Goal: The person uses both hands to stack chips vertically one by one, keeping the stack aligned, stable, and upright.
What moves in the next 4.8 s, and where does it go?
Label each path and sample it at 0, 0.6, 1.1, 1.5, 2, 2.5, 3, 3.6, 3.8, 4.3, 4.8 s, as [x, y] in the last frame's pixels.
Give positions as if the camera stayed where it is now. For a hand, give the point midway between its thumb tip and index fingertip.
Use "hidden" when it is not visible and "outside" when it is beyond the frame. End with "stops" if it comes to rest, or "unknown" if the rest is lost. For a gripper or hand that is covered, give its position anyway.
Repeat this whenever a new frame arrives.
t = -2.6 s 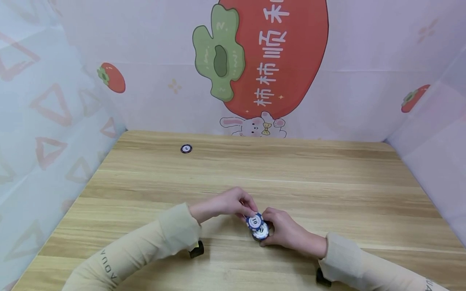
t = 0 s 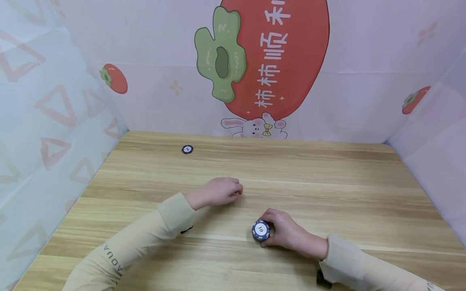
purple poker chip marked 500: [187, 150] [187, 150] [188, 149] [189, 148] [189, 148] [190, 149] [191, 151] [190, 153] [190, 154] [196, 158] [206, 165]
left hand: [236, 197] [217, 171] [203, 150] [193, 144] [187, 145] [188, 147] [186, 151] [186, 152] [186, 152] [192, 157] [201, 165]

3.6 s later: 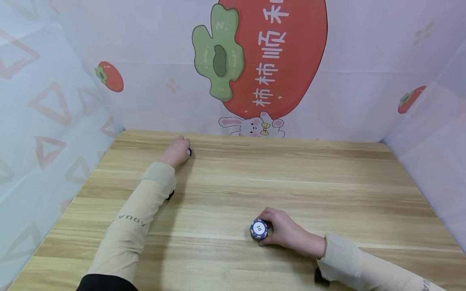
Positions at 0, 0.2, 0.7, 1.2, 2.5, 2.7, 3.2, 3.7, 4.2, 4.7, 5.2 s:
purple poker chip marked 500: [188, 152] [188, 153] [193, 157] [205, 164] [230, 196] [235, 200] [246, 212] [253, 217] [259, 224] [260, 227] [260, 229]
left hand: [183, 151] [184, 151] [190, 156] [199, 164] [229, 195] [233, 199] [243, 209] [250, 214] [254, 220] [256, 224] [255, 224]

